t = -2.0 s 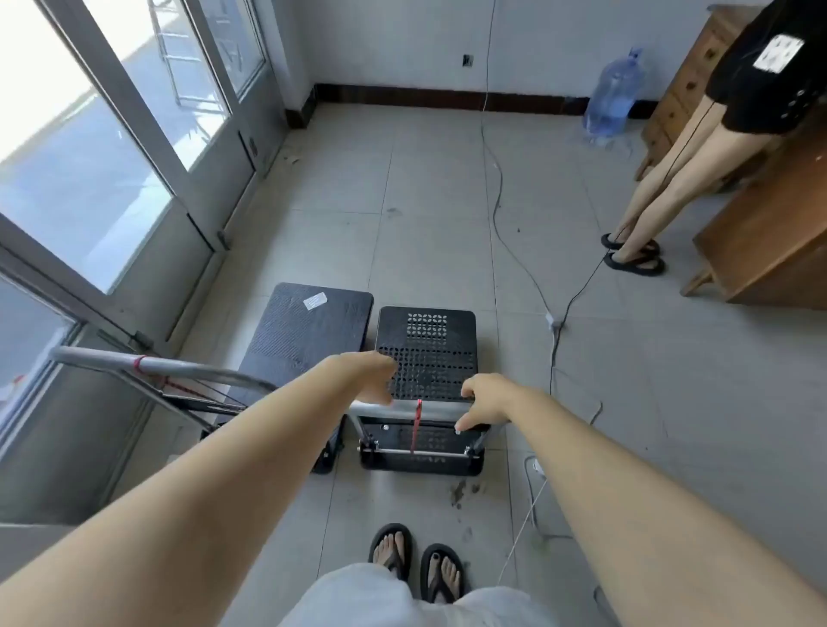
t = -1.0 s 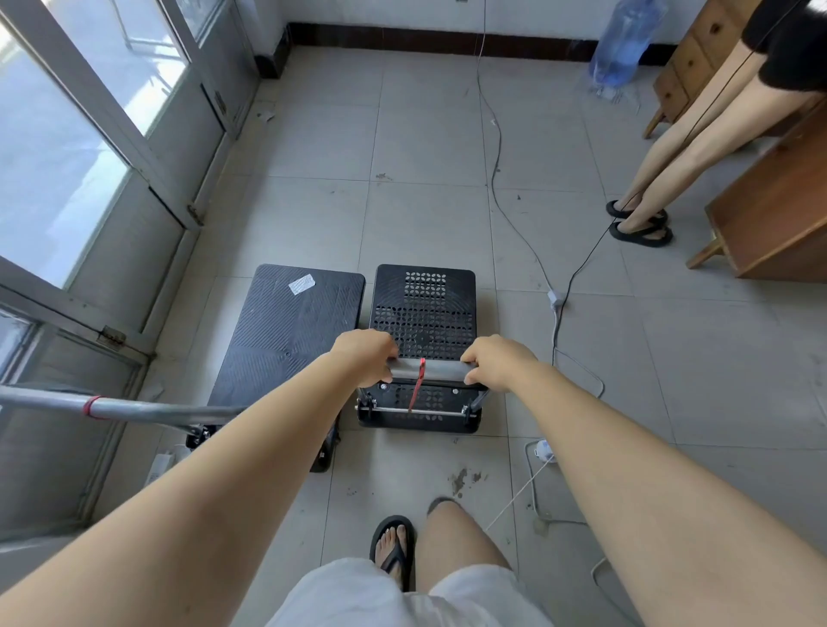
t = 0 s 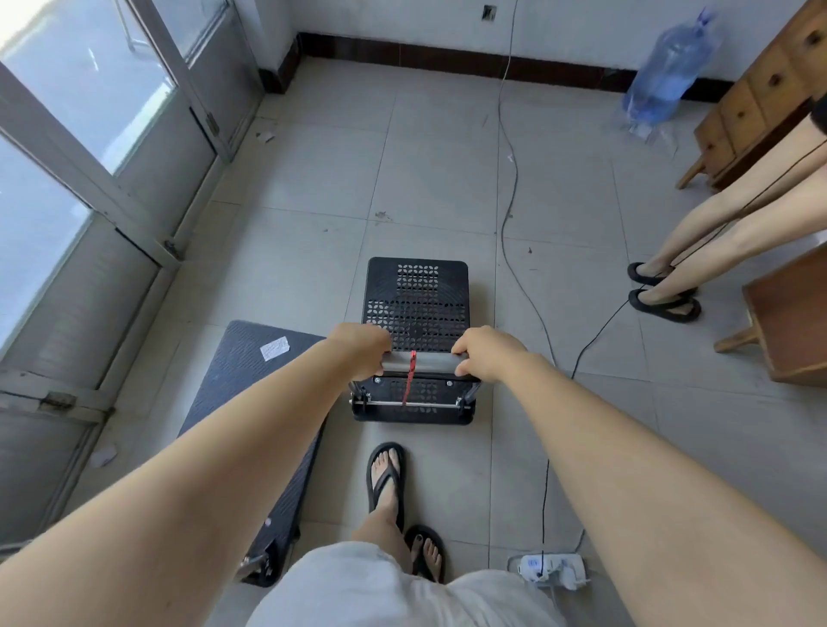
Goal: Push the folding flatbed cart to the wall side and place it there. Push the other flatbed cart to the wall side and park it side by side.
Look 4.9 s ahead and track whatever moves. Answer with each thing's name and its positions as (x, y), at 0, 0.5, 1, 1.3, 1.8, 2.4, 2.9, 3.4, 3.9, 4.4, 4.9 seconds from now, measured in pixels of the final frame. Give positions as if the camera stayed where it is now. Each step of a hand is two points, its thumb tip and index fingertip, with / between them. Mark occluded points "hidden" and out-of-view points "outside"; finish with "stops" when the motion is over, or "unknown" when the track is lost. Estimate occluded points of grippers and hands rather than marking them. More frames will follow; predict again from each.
black perforated flatbed cart: (416, 341) (419, 259) (430, 193) (427, 164) (424, 124) (433, 88) (433, 61) (439, 52) (438, 55) (435, 70) (435, 70)
left hand: (377, 361)/(374, 356) (384, 240)/(385, 243) (398, 147)/(405, 154) (398, 103)/(406, 113) (396, 42)/(402, 54) outside/(413, 0) outside outside outside outside outside
right hand: (457, 373)/(458, 366) (454, 250)/(458, 252) (467, 153)/(469, 158) (461, 109)/(458, 109) (451, 49)/(451, 54) outside/(458, 2) outside outside outside outside outside

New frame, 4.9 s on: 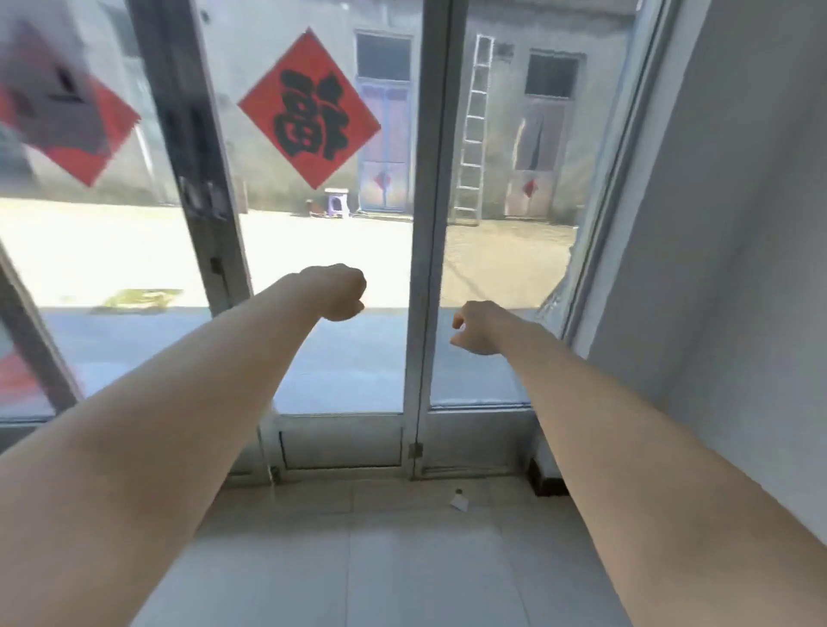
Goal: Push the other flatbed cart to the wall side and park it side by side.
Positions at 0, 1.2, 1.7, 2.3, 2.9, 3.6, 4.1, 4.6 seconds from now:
right hand: (454, 336)/(458, 330) outside outside outside outside outside outside outside

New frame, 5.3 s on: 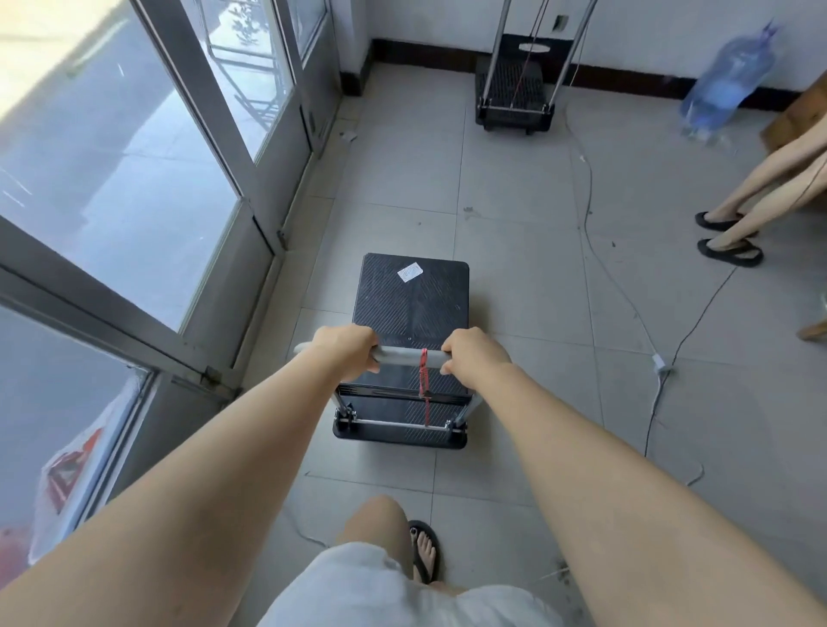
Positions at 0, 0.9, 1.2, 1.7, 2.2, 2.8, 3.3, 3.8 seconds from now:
black solid flatbed cart with white sticker: (407, 349) (427, 140) (437, 87) (433, 35) outside outside outside outside
left hand: (376, 360)/(369, 355) (394, 146)/(391, 149) (409, 98)/(404, 101) (413, 40)/(408, 46) outside/(415, 2) outside outside outside
right hand: (446, 369)/(454, 368) (452, 146)/(456, 149) (462, 97)/(468, 97) (460, 36)/(461, 44) outside/(460, 0) outside outside outside

